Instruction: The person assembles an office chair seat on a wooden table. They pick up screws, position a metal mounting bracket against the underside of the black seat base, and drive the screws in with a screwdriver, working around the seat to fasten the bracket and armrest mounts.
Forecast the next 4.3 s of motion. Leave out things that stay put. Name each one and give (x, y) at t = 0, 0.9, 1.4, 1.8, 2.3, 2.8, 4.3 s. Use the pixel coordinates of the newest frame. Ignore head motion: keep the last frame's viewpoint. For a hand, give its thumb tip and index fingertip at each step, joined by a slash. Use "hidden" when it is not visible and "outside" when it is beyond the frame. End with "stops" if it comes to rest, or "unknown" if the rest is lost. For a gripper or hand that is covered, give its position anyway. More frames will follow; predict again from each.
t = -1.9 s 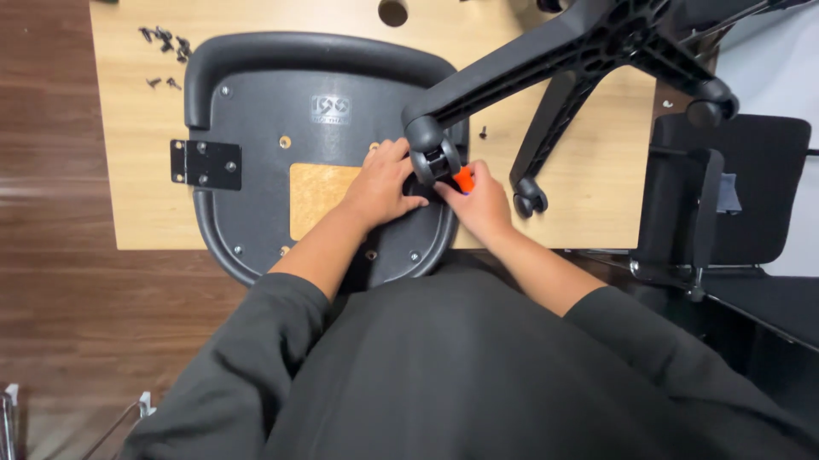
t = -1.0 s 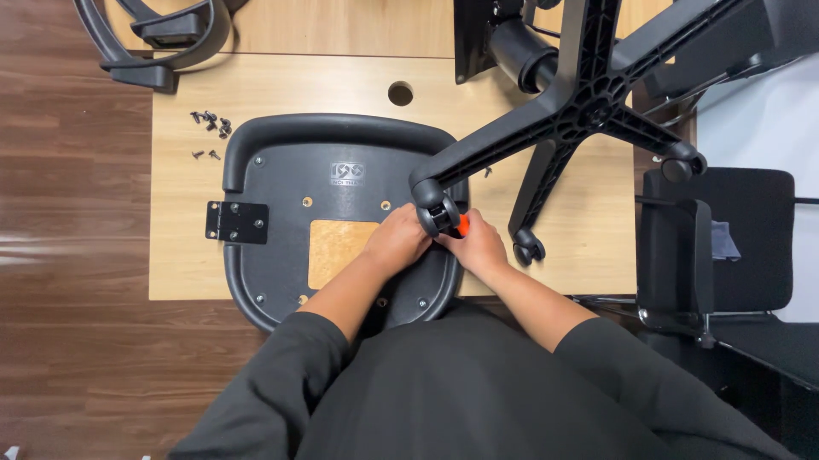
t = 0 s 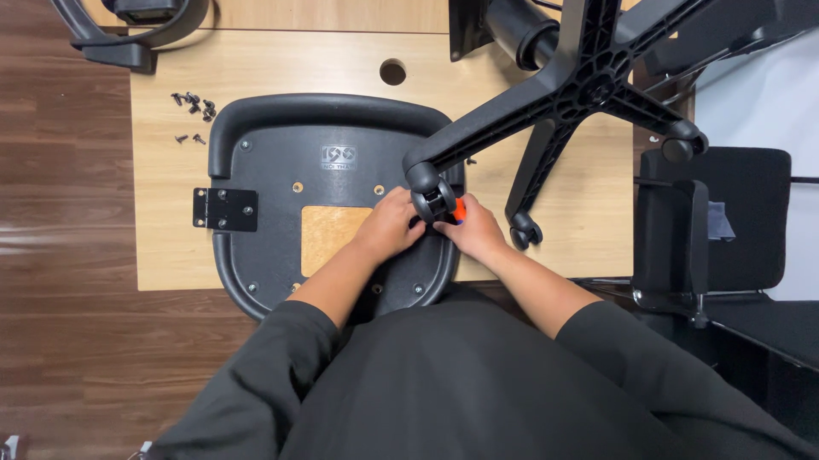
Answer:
orange and blue screwdriver: (458, 208) (477, 216) (479, 232) (471, 231) (455, 228) (456, 224) (448, 218)
right hand: (436, 228)/(457, 210) (472, 230)/(475, 215) (486, 246)/(489, 227) (478, 245)/(477, 228) (474, 246)/(458, 229) (474, 240)/(464, 222) (455, 225)/(461, 203)

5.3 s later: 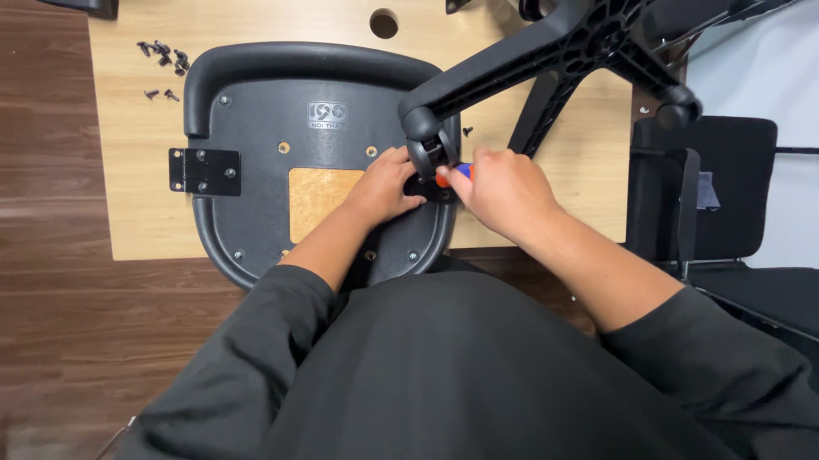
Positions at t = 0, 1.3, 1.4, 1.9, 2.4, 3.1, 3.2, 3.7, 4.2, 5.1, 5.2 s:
right hand: (444, 175)/(484, 175) (454, 179)/(461, 156) (449, 174)/(467, 154) (440, 179)/(473, 152) (452, 166)/(488, 158) (446, 179)/(465, 126) (447, 174)/(457, 143) (454, 179)/(472, 129) (457, 158)/(489, 161) (454, 151)/(478, 146) (447, 163)/(465, 133)

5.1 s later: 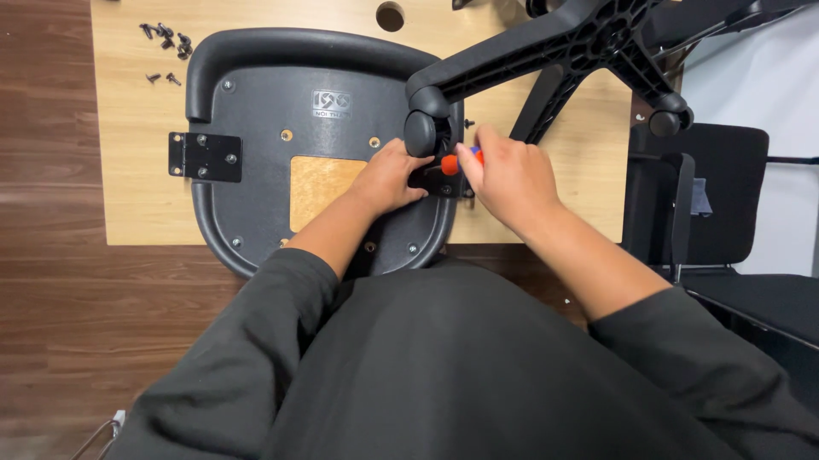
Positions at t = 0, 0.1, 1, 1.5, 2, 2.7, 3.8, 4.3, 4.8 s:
right hand: (459, 152)/(482, 149) (453, 163)/(472, 134) (459, 174)/(462, 135) (459, 155)/(483, 145) (465, 156)/(483, 143) (469, 151)/(491, 141) (447, 163)/(466, 135) (458, 148)/(488, 155) (457, 169)/(468, 126)

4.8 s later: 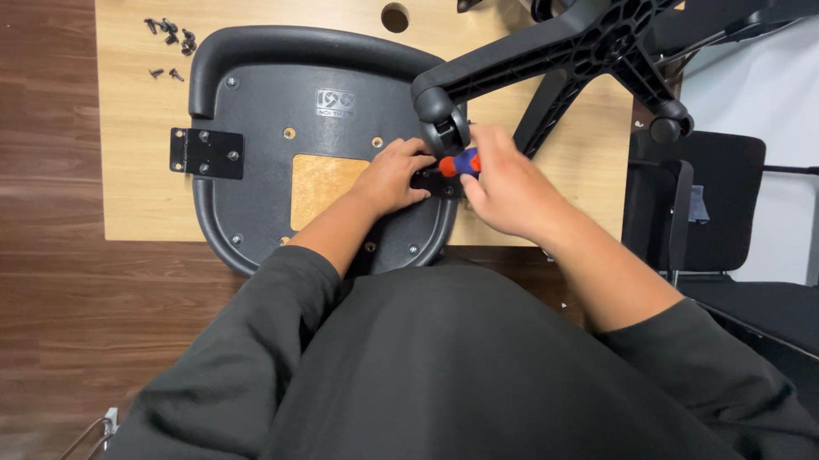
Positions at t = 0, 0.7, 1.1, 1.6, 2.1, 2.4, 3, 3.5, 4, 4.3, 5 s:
left hand: (424, 197)/(434, 161) (425, 197)/(434, 162) (424, 198)/(433, 162) (424, 197)/(432, 165) (424, 199)/(437, 162) (425, 197)/(436, 163) (424, 199)/(434, 165) (423, 198)/(435, 165) (425, 198)/(426, 167) (429, 183)/(425, 167) (425, 179)/(421, 167)
right hand: (461, 173)/(473, 131) (457, 179)/(465, 143) (458, 165)/(481, 154) (455, 173)/(486, 145) (454, 160)/(481, 152) (455, 169)/(472, 147) (468, 184)/(468, 148) (456, 159)/(482, 148) (463, 170)/(474, 129) (448, 162)/(477, 136) (448, 158)/(477, 146)

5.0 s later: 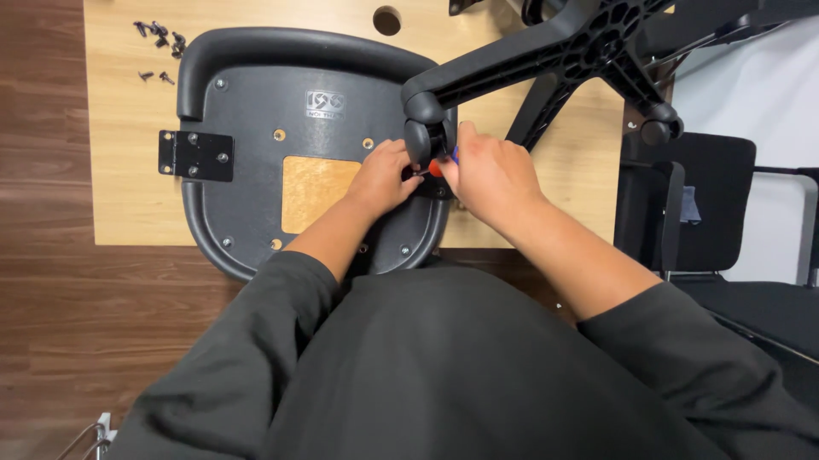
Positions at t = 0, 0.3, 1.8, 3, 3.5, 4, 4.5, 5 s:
right hand: (441, 160)/(469, 148) (460, 150)/(489, 156) (446, 175)/(459, 141) (441, 172)/(454, 132) (438, 164)/(472, 156) (443, 174)/(449, 146) (434, 167)/(459, 140) (433, 175)/(448, 146)

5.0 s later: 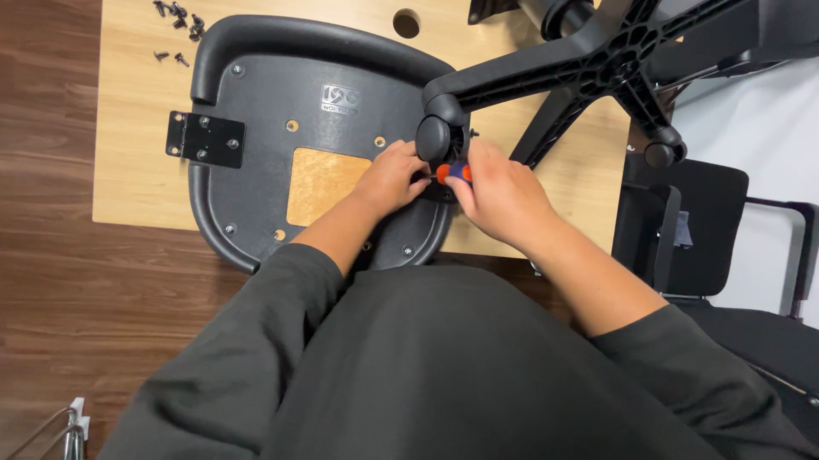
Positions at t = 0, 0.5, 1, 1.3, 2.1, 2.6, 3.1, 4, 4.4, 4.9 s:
orange and blue screwdriver: (447, 172) (446, 175) (443, 175) (442, 175) (499, 160) (516, 178) (510, 185) (499, 206) (478, 215) (477, 217)
left hand: (427, 184)/(426, 175) (426, 197)/(430, 169) (423, 203)/(436, 163) (421, 205)/(431, 168) (420, 205)/(431, 163) (424, 210)/(437, 164) (425, 210)/(440, 160) (426, 221)/(438, 149) (430, 212)/(435, 154) (425, 211)/(429, 157)
right hand: (449, 182)/(467, 155) (444, 185)/(457, 160) (438, 181)/(446, 160) (439, 188)/(451, 174) (507, 156)/(529, 144) (523, 178)/(539, 178) (513, 179)/(531, 180) (481, 180)/(476, 167) (442, 182)/(452, 177) (441, 183)/(450, 180)

